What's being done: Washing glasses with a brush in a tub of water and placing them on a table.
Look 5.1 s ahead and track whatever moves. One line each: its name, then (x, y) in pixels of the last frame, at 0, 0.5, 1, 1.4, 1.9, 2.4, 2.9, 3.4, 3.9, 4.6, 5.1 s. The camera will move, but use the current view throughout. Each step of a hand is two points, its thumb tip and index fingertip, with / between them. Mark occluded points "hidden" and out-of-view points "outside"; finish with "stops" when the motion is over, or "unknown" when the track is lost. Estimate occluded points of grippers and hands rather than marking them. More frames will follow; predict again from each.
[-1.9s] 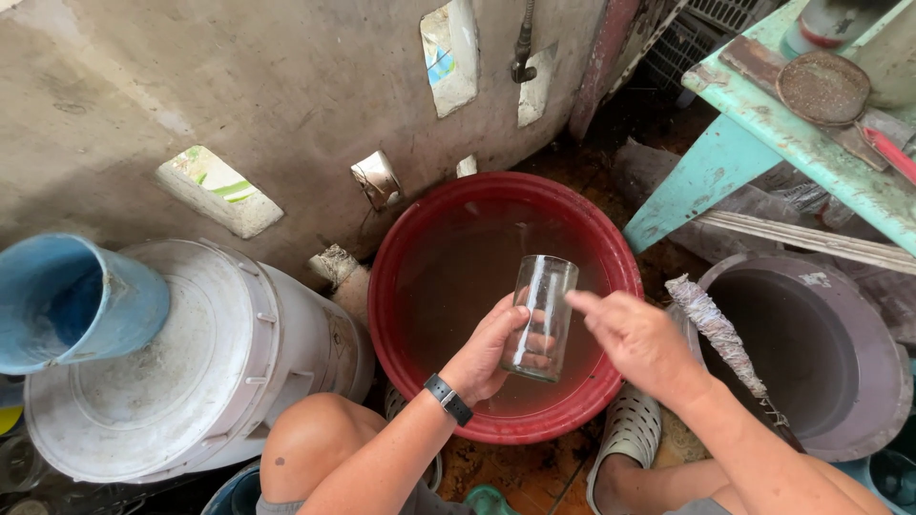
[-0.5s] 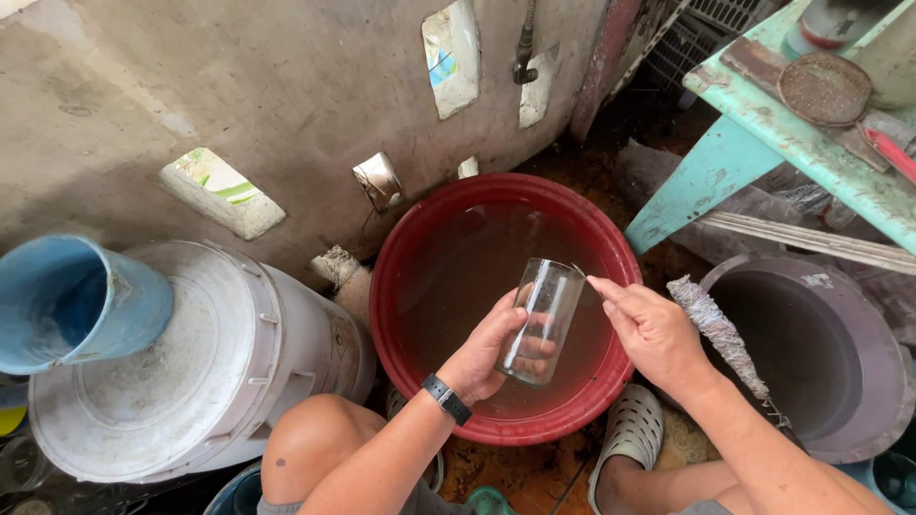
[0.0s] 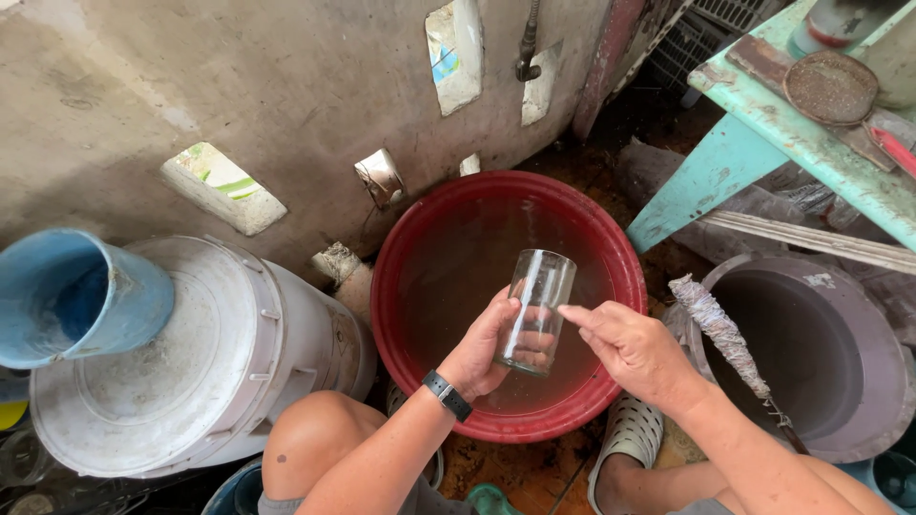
red-handled knife: (552, 308) (567, 290) (581, 271) (558, 296) (570, 283) (583, 269) (576, 275) hidden hidden hidden hidden
right hand: (586, 323)/(567, 308) (594, 319)/(575, 301) (605, 305)/(585, 288) (590, 318)/(571, 301) (592, 320)/(569, 300) (605, 306)/(586, 286) (593, 313)/(581, 309) (589, 323)/(568, 309) (589, 319)/(570, 299) stops

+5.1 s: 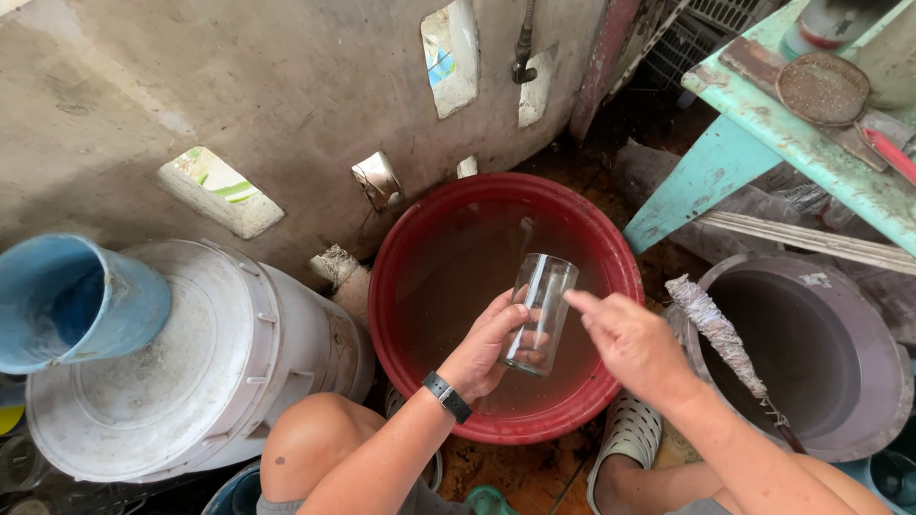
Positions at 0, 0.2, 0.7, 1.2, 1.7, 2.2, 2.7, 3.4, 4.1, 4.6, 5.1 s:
left hand: (527, 308)/(531, 289) (527, 311)/(534, 297) (528, 312)/(535, 297) (530, 312)/(535, 297) (532, 314)/(536, 298) (534, 317)/(538, 299) (529, 312)/(535, 297) (525, 308)/(535, 296) (507, 292)/(537, 290) (516, 297)/(532, 289) (525, 304)/(535, 286)
right hand: (589, 316)/(569, 299) (589, 320)/(567, 299) (592, 316)/(572, 297) (596, 310)/(577, 292) (594, 315)/(574, 296) (608, 300)/(588, 279) (598, 311)/(577, 291) (596, 317)/(576, 303) (569, 357)/(539, 345) (591, 319)/(575, 312) (588, 322)/(566, 305)

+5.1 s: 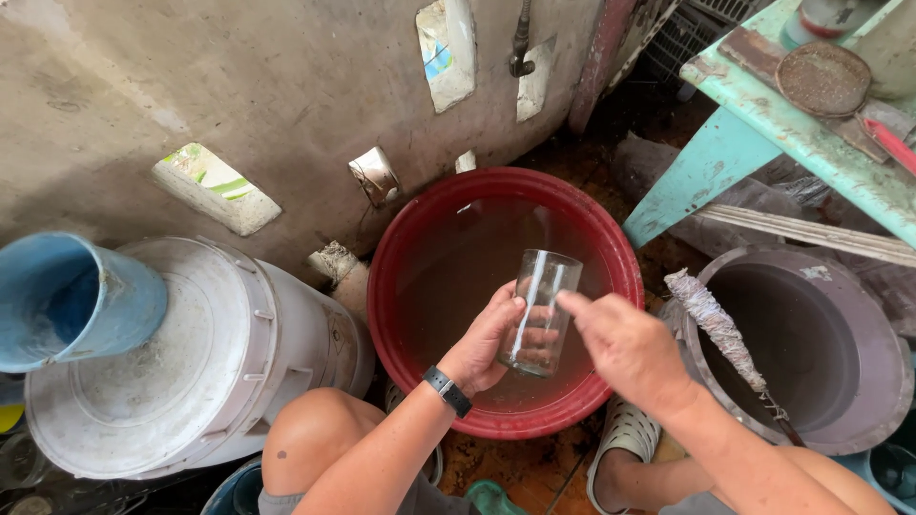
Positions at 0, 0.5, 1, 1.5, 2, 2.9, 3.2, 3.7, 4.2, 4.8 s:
right hand: (588, 317)/(565, 300) (585, 320)/(562, 304) (587, 319)/(559, 306) (579, 324)/(561, 323) (599, 306)/(579, 284) (589, 314)/(567, 296) (594, 307)/(574, 289) (593, 308)/(572, 290) (581, 323)/(559, 309) (594, 306)/(573, 290)

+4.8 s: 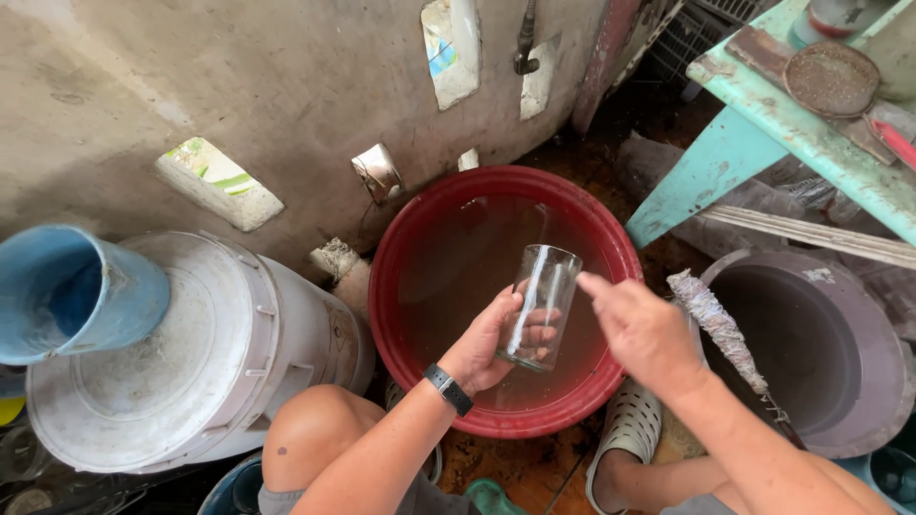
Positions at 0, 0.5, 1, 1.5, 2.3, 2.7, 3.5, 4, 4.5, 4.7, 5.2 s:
red-handled knife: hidden hidden (582, 267) hidden hidden (538, 317) hidden hidden hidden hidden (575, 266)
left hand: (520, 296)/(533, 280) (522, 294)/(531, 279) (523, 290)/(533, 275) (518, 292)/(528, 276) (526, 294)/(533, 276) (523, 290)/(532, 273) (526, 304)/(535, 289) (521, 297)/(534, 286) (526, 298)/(530, 278) (533, 310)/(537, 281) (548, 332)/(530, 278)
right hand: (596, 308)/(576, 292) (582, 326)/(558, 317) (599, 305)/(580, 289) (579, 332)/(552, 319) (591, 310)/(570, 293) (577, 330)/(554, 318) (597, 306)/(579, 284) (593, 313)/(571, 292) (587, 320)/(562, 308) (597, 306)/(578, 286) (597, 300)/(579, 281)

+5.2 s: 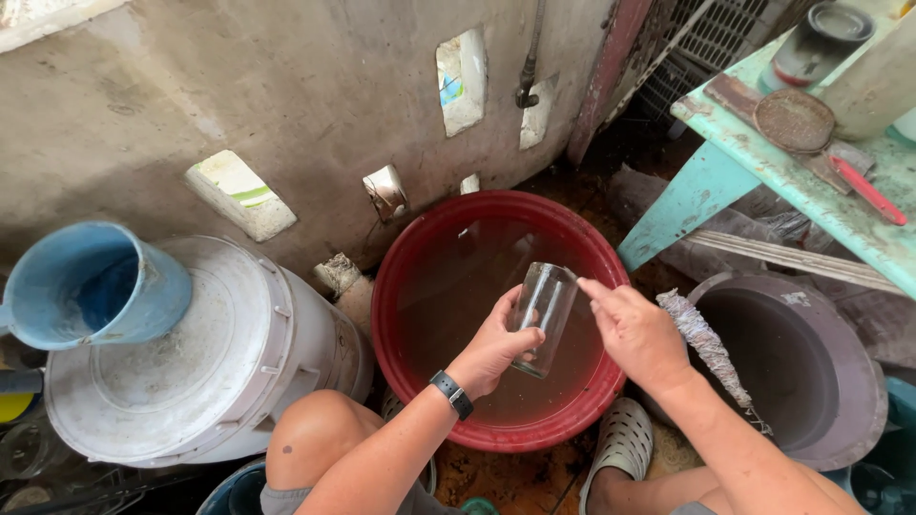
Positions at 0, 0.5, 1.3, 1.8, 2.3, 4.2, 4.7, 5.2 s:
clear drinking glass: (540, 318) (528, 324) (512, 311) (516, 315) (513, 301) hidden hidden hidden
red-handled knife: (572, 276) (580, 269) (597, 300) (614, 292) (635, 357) outside stops
left hand: (548, 335)/(531, 287) (542, 355)/(515, 292) (528, 347)/(504, 277) (532, 349)/(507, 280) (519, 325)/(494, 267) unknown
right hand: (593, 307)/(576, 290) (596, 306)/(581, 284) (612, 334)/(594, 311) (627, 311)/(614, 287) (636, 339)/(628, 323) (601, 344)/(601, 320) (601, 350)/(599, 329) (597, 351)/(595, 331)

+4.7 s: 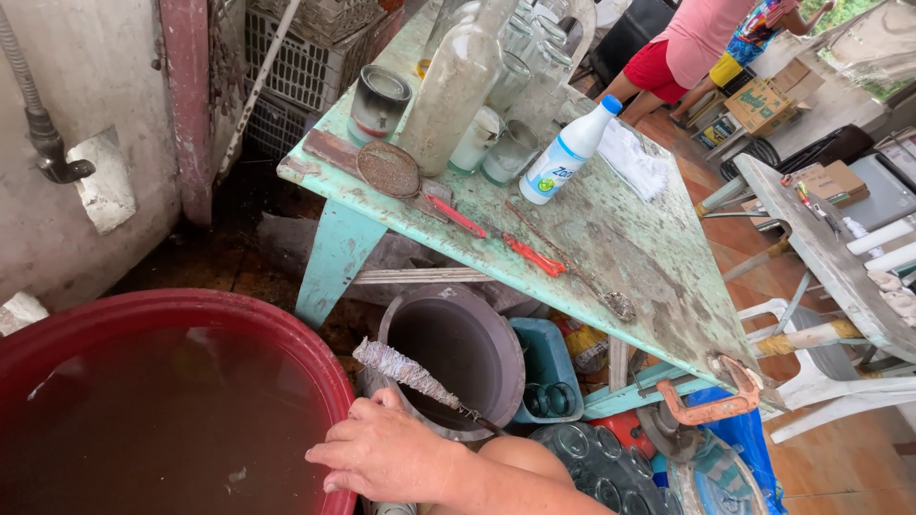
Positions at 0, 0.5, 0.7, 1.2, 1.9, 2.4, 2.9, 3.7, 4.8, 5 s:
cloth-wrapped bottle brush: (411, 376) (411, 376) (411, 376) (411, 376) (395, 332) (312, 388) (282, 364) (272, 372) (264, 438) (292, 420)
right hand: (326, 484)/(313, 459) (322, 487)/(309, 459) (333, 466)/(329, 442) (430, 396)/(430, 368) (427, 372)/(438, 362) (356, 404)/(383, 396) (336, 411)/(346, 375) (321, 411)/(312, 388) (312, 447)/(301, 417) (331, 434)/(321, 403)

